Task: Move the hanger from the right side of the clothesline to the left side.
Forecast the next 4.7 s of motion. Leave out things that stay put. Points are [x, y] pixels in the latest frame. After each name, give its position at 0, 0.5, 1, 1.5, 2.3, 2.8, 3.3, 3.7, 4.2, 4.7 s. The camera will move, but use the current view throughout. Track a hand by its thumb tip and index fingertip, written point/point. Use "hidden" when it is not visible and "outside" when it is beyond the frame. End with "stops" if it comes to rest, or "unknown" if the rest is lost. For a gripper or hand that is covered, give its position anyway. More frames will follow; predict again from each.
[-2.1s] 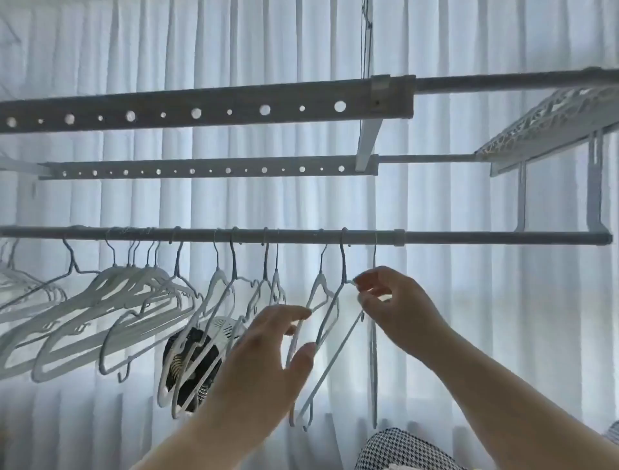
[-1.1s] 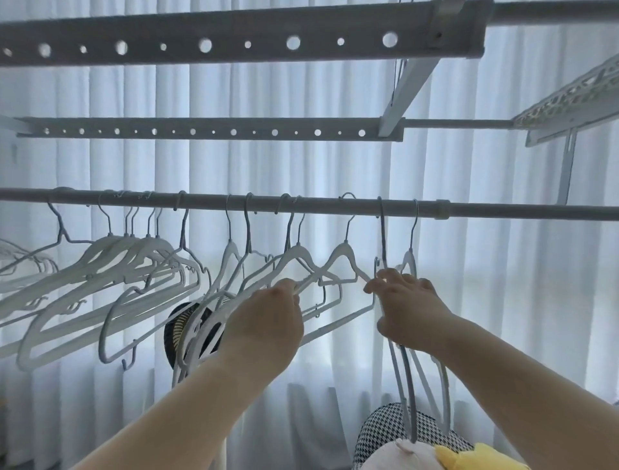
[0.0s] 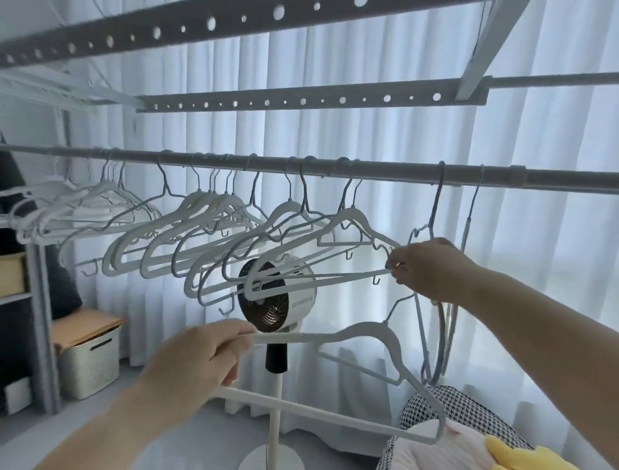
white plastic hanger: [453, 310] [453, 310] [453, 310] [453, 310] [453, 310] [453, 310] [472, 294] [437, 278] stops
gray wire hanger: [432, 310] [432, 310] [432, 310] [432, 310] [401, 289] [425, 293] [440, 292] [408, 273] [393, 270] [393, 270]
white plastic hanger: [339, 373] outside outside outside [277, 349] [328, 307] [366, 275] [369, 265] [376, 269] [376, 269]
left hand: [254, 324]/[269, 340] [158, 365]/[163, 333] outside/[274, 457] [228, 458]/[251, 447] [300, 301]/[306, 316] unknown
right hand: [389, 260]/[378, 259] [324, 299]/[321, 314] [286, 312]/[260, 333] [285, 298]/[263, 314] [397, 261]/[368, 271] [414, 253]/[418, 228] [418, 258]/[422, 226] [379, 206]/[381, 176] [349, 169]/[344, 139] [356, 174]/[355, 160]

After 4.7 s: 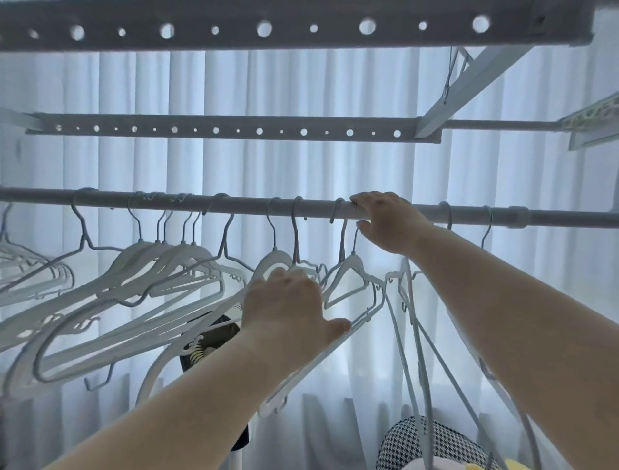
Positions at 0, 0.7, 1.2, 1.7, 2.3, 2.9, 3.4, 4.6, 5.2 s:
gray wire hanger: [469, 368] [469, 368] [469, 368] [469, 368] [469, 368] [469, 368] [469, 368] [471, 345] [499, 343]
white plastic hanger: [411, 359] [411, 359] [411, 359] [411, 359] [411, 359] [411, 359] [411, 359] [448, 342] [453, 342]
white plastic hanger: [334, 310] [365, 307] [373, 361] outside hidden hidden outside [368, 344] [385, 341]
left hand: [348, 308]/[320, 294] [316, 282]/[314, 283] [322, 326]/[316, 330] [265, 441]/outside outside outside outside [361, 292]/[368, 299] [348, 262]/[331, 239]
right hand: [360, 218]/[351, 200] [419, 227]/[386, 196] [425, 253]/[389, 218] [382, 334]/[388, 348] outside outside [395, 353]/[373, 344] [429, 231]/[417, 201] [392, 221]/[386, 182]

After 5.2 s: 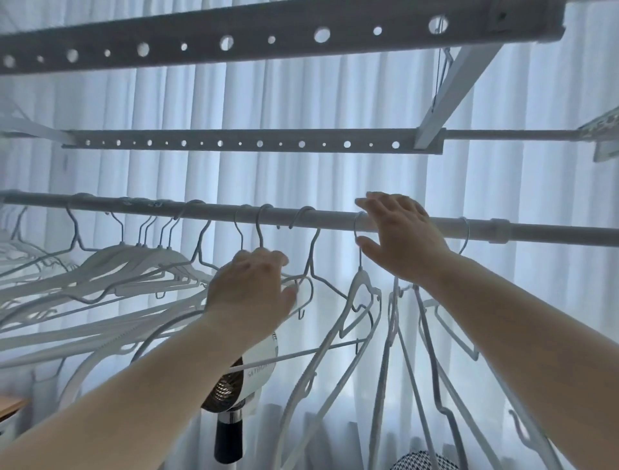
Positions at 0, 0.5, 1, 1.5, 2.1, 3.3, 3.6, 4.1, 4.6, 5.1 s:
gray wire hanger: [430, 368] [392, 366] [386, 371] [300, 415] stops
white plastic hanger: [389, 363] [382, 366] [370, 368] [363, 345] stops
white plastic hanger: [334, 359] [336, 356] [351, 365] [272, 393] stops
gray wire hanger: [290, 329] [284, 317] [307, 312] [254, 385] outside outside [253, 388] [307, 356] [320, 352] [326, 344]
left hand: [299, 271]/[290, 248] [250, 297]/[247, 308] [273, 280]/[271, 286] [208, 358]/[209, 379] outside outside/[152, 443] [230, 336]/[253, 316] [300, 296]/[312, 274] [318, 295]/[324, 281] [191, 249]/[205, 247]
right hand: [352, 230]/[350, 190] [366, 231]/[359, 209] [389, 236]/[373, 214] [306, 287]/[296, 231] [42, 404]/outside [239, 291]/[244, 291] [350, 259]/[351, 234] [379, 235]/[377, 210] [368, 236]/[369, 204] [319, 217]/[316, 180]

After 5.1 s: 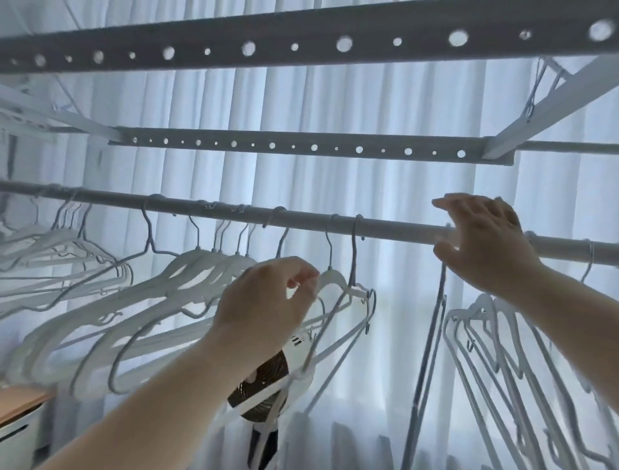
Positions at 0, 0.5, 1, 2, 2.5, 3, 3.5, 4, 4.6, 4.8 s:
gray wire hanger: [427, 368] [414, 335] stops
gray wire hanger: [334, 344] [335, 363] [367, 385] [395, 378] stops
white plastic hanger: [305, 334] [289, 341] [324, 373] [315, 366] stops
gray wire hanger: [203, 325] [203, 325] [215, 322] [247, 385] outside outside outside outside [273, 353] [288, 353]
left hand: [316, 265]/[325, 262] [196, 295]/[208, 276] [180, 288]/[190, 304] [213, 333]/[224, 350] [12, 411]/outside outside outside [171, 428]/[205, 407] [292, 294]/[302, 288] [303, 303]/[311, 301]
right hand: [434, 234]/[427, 193] [301, 234]/[308, 210] [353, 239]/[341, 212] [342, 246]/[323, 220] [250, 338]/[246, 338] [132, 390]/[123, 390] [151, 355]/[122, 362] [292, 270]/[286, 269] [381, 246]/[380, 206] [380, 249]/[382, 209]

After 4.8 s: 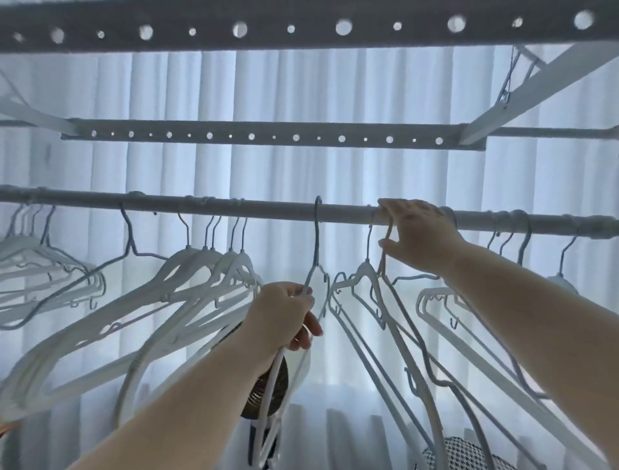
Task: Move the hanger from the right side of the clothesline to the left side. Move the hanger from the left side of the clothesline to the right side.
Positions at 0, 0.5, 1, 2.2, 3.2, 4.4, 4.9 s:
gray wire hanger: [298, 344] [299, 355] [290, 346] [360, 357] [318, 354] stops
white plastic hanger: [203, 315] [203, 315] [203, 315] [245, 315] outside outside [204, 365]
left hand: [308, 294]/[315, 291] [309, 291]/[304, 280] [184, 278]/[184, 249] [226, 289]/[224, 286] [6, 469]/outside outside [205, 307]/[223, 292]
right hand: [377, 234]/[375, 195] [361, 233]/[358, 190] [269, 220]/[270, 187] [328, 225]/[308, 192] [194, 330]/[193, 344] [185, 319]/[180, 323] [294, 252]/[297, 223]

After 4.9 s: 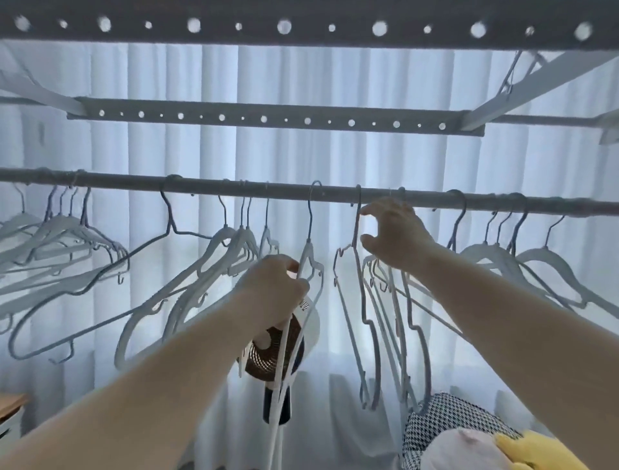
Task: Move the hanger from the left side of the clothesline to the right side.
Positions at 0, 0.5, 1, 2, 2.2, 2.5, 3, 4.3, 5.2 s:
white plastic hanger: [295, 325] [334, 299] [333, 298] [349, 308] [363, 309] [362, 310] [357, 324] [357, 324] [329, 297]
white plastic hanger: [261, 262] [261, 262] [261, 262] [266, 284] [283, 277] [293, 283] [284, 326] outside [264, 327]
left hand: [299, 277]/[304, 265] [330, 257]/[340, 260] [341, 253]/[338, 248] [243, 277]/[246, 273] [260, 271]/[267, 267] [270, 272]/[281, 261] [245, 318]/[265, 310] outside/[166, 448] [258, 300]/[273, 299]
right hand: [361, 231]/[358, 205] [373, 212]/[366, 179] [334, 196]/[334, 180] [332, 199]/[331, 183] [342, 203]/[342, 187] [348, 205]/[347, 186] [306, 230]/[292, 202] [159, 325]/[150, 336] [337, 218]/[332, 201]

